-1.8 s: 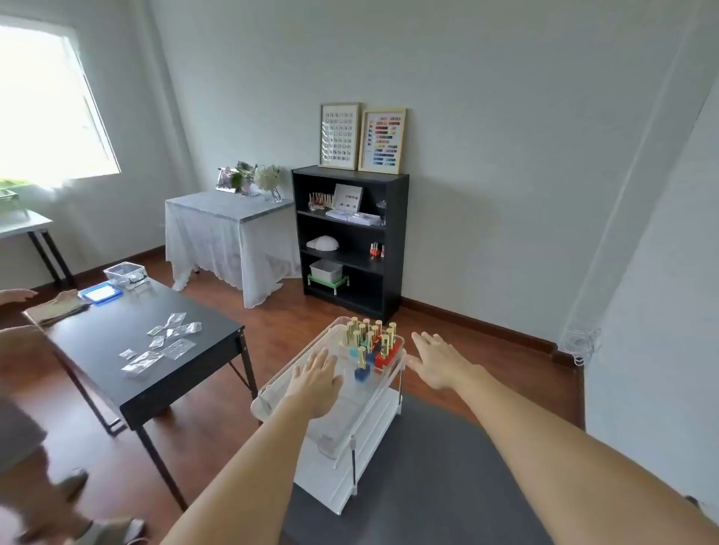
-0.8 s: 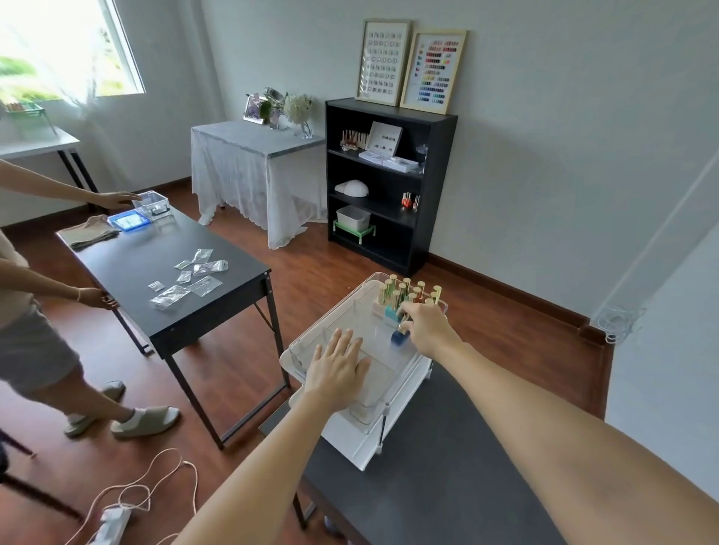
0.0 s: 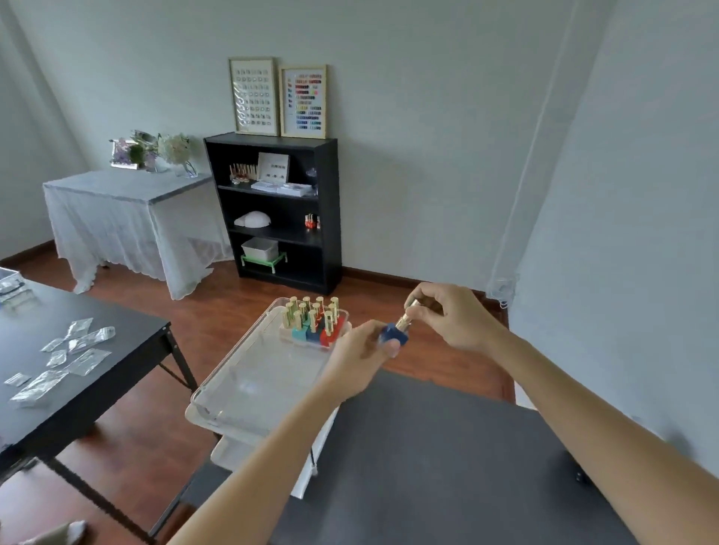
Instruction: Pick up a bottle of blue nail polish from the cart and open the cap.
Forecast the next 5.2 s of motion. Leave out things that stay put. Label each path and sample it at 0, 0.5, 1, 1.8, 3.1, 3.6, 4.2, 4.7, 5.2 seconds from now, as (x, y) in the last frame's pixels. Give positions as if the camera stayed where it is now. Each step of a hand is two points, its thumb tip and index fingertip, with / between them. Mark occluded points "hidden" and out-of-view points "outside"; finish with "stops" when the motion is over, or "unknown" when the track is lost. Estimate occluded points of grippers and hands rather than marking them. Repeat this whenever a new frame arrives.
blue nail polish bottle: (392, 336) (463, 341) (470, 346) (468, 351) (476, 340) (477, 336) (481, 338) stops
gold nail polish cap with brush: (408, 316) (487, 325) (497, 328) (499, 334) (513, 322) (535, 312) (546, 311) (543, 308) (548, 318)
left hand: (399, 340)/(396, 336) (466, 342)/(474, 342) (473, 345)/(478, 345) (474, 351)/(474, 348) (479, 342)/(483, 338) (477, 340)/(483, 333) (482, 341)/(486, 332) (484, 343)/(488, 335) (481, 344)/(490, 341)
right hand: (405, 308)/(406, 315) (486, 305)/(493, 322) (491, 322)/(490, 305) (494, 315)/(503, 328) (503, 328)/(503, 326) (527, 319)/(522, 313) (537, 320)/(533, 314) (531, 314)/(531, 310) (540, 322)/(538, 323)

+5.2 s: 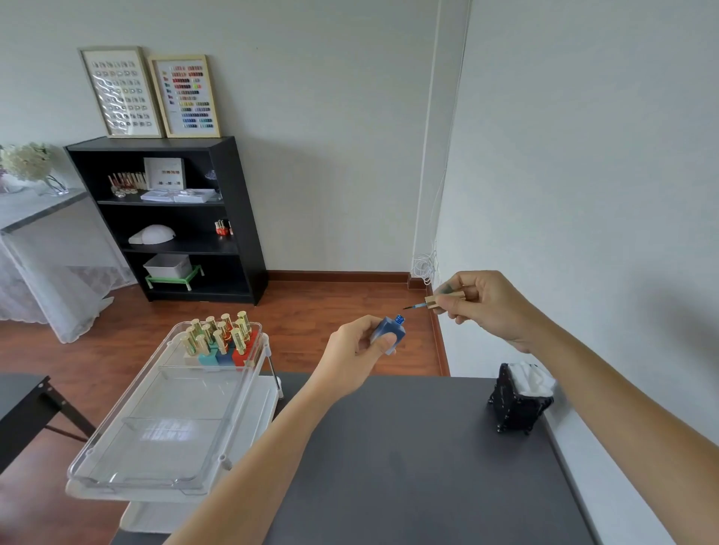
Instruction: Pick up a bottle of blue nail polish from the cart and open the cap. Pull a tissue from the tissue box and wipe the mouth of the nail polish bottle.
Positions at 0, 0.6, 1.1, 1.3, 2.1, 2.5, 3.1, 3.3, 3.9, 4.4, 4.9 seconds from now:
blue nail polish bottle: (389, 330) (387, 425) (369, 440) (368, 443) stops
gold nail polish cap with brush: (444, 298) (441, 419) (434, 435) (433, 442) stops
small white tissue: hidden hidden hidden hidden hidden hidden (526, 377) (527, 376) (462, 378) (388, 426) (393, 431)
left hand: (391, 333)/(398, 329) (392, 437)/(389, 429) (377, 447)/(372, 438) (375, 450)/(370, 441) (371, 429)/(358, 412) (463, 387)/(450, 356) (529, 408)/(503, 363) (532, 410)/(501, 360) (456, 384)/(457, 382) (362, 414)/(366, 411) (373, 455)/(367, 449)
right hand: (438, 302)/(437, 303) (438, 423)/(434, 433) (428, 445)/(432, 445) (429, 453)/(430, 450) (457, 463)/(447, 437) (538, 404)/(534, 397) (524, 382)/(533, 391) (531, 377)/(533, 382) (464, 367)/(474, 353) (398, 422)/(392, 424) (403, 432)/(390, 423)

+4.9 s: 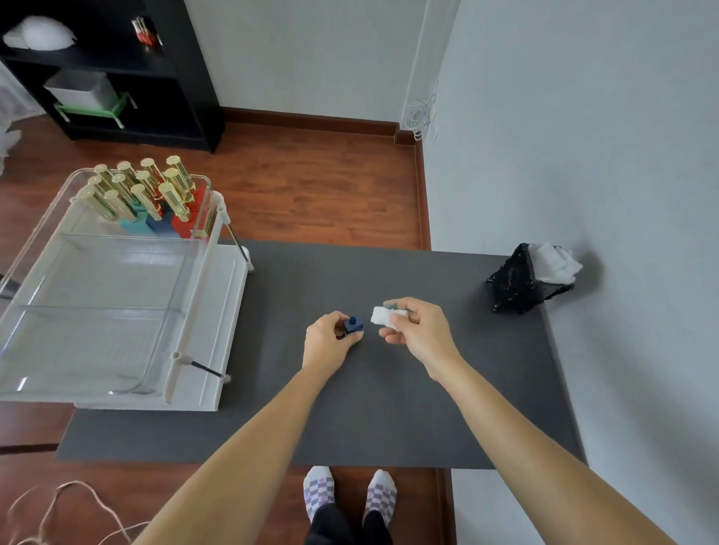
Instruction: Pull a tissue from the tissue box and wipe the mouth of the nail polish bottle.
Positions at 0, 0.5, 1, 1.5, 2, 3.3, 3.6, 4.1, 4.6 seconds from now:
blue nail polish bottle: (353, 327) (379, 316) (400, 298) (430, 303) (446, 286) (463, 291) (473, 284) (483, 292) (500, 300)
small white tissue: (388, 317) (411, 294) (422, 283) (450, 284) (460, 264) (478, 273) (497, 253) (497, 269) (521, 272)
left hand: (360, 335)/(353, 329) (384, 329)/(378, 323) (404, 311)/(396, 318) (438, 319)/(431, 328) (452, 299)/(446, 304) (467, 306)/(452, 309) (478, 298)/(472, 298) (490, 310)/(470, 313) (504, 313)/(515, 313)
right hand: (399, 318)/(385, 308) (430, 295)/(413, 283) (440, 283)/(411, 277) (447, 289)/(437, 273) (473, 262)/(459, 261) (473, 261)/(473, 277) (518, 251)/(495, 235) (519, 271)/(492, 264) (560, 289)/(509, 258)

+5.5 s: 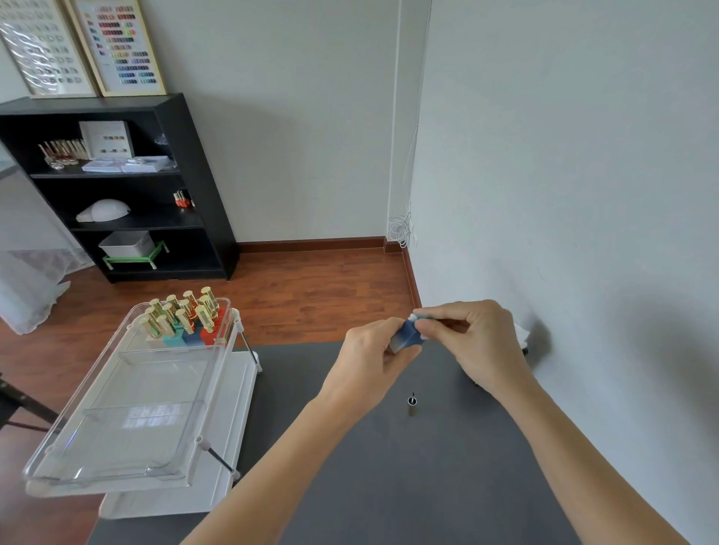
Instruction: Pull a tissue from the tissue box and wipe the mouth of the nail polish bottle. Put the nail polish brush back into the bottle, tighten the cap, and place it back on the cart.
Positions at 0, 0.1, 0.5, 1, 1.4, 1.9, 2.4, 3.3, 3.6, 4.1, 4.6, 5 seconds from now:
blue nail polish bottle: (406, 336) (406, 341) (415, 339) (419, 335) (418, 340) (388, 370) (374, 396) (370, 384) (373, 352) (372, 315) (370, 314) (377, 320)
gold nail polish cap with brush: (411, 405) (411, 405) (411, 405) (411, 405) (411, 405) (411, 405) (411, 405) (415, 380) (418, 330) (425, 295) (421, 297) (407, 313)
small white tissue: (417, 319) (417, 325) (417, 321) (423, 315) (423, 319) (434, 405) (407, 444) stops
left hand: (412, 344)/(405, 343) (414, 348)/(410, 345) (421, 349)/(423, 349) (429, 346)/(432, 341) (425, 350)/(427, 343) (395, 383)/(395, 373) (379, 409)/(380, 398) (378, 396)/(376, 384) (381, 362)/(380, 352) (381, 326)/(382, 310) (378, 324)/(377, 304) (387, 329)/(388, 311)
right hand: (418, 324)/(413, 315) (416, 327)/(412, 323) (427, 315)/(417, 309) (441, 310)/(425, 302) (436, 313)/(421, 310) (439, 408)/(433, 402) (422, 449)/(417, 439) (411, 395)/(408, 390) (417, 340)/(415, 332) (430, 294)/(419, 290) (426, 293)/(414, 288) (416, 305)/(404, 299)

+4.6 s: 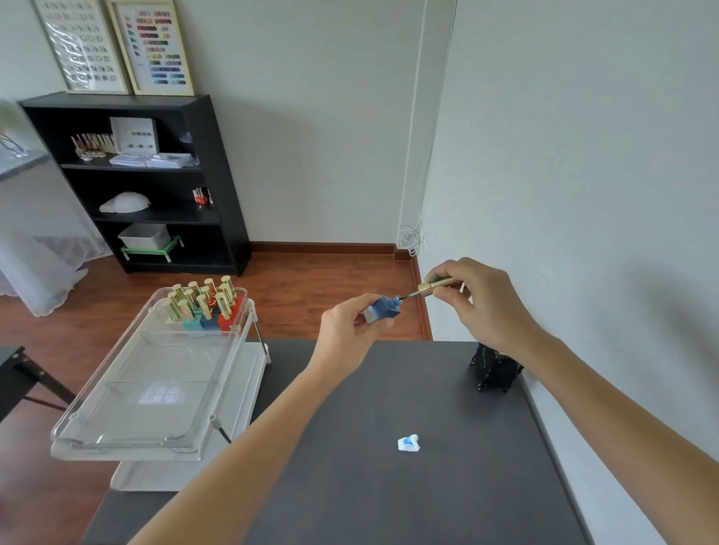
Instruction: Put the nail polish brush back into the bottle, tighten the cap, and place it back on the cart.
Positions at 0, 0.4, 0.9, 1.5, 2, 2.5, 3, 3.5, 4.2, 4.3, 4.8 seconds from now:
blue nail polish bottle: (382, 309) (389, 315) (397, 316) (403, 321) (404, 321) (409, 325) stops
gold nail polish cap with brush: (437, 284) (423, 298) (434, 305) (441, 310) (446, 312) (454, 319) (463, 315) (464, 313) (465, 310) (464, 311) (457, 311)
left hand: (390, 318)/(389, 300) (397, 323)/(400, 307) (404, 326)/(412, 311) (412, 329)/(415, 315) (414, 331)/(419, 318) (419, 334)/(424, 321) (422, 335)/(429, 321) (426, 334)/(429, 322) (422, 332)/(423, 320) stops
right hand: (437, 291)/(426, 285) (428, 301)/(416, 295) (423, 275)/(454, 317) (438, 299)/(442, 308) (431, 303)/(435, 303) (441, 299)/(455, 324) (438, 316)/(436, 298) (444, 316)/(442, 312) (443, 317)/(433, 295) (445, 313)/(436, 302) (437, 307)/(439, 310)

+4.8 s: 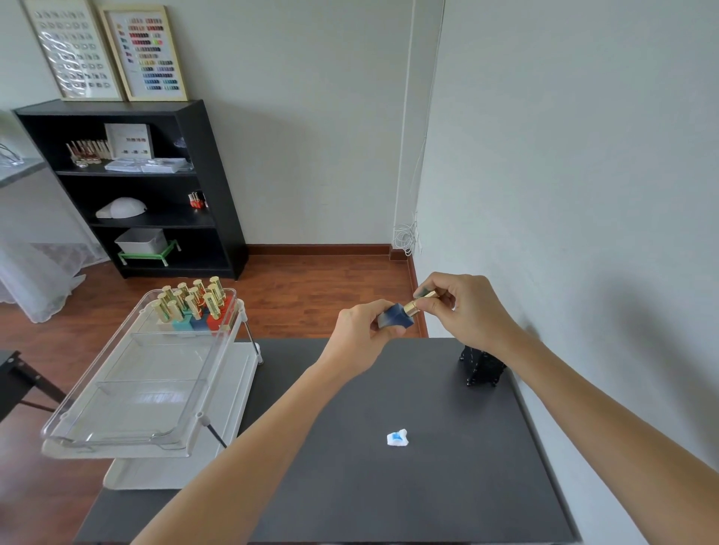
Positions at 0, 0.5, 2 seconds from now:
blue nail polish bottle: (394, 317) (332, 324) (182, 348)
gold nail polish cap with brush: (419, 301) (352, 303) (177, 327)
left hand: (401, 328)/(402, 316) (337, 330)/(335, 312) (147, 387)/(137, 367)
right hand: (416, 301)/(418, 305) (353, 307)/(352, 306) (175, 334)/(174, 325)

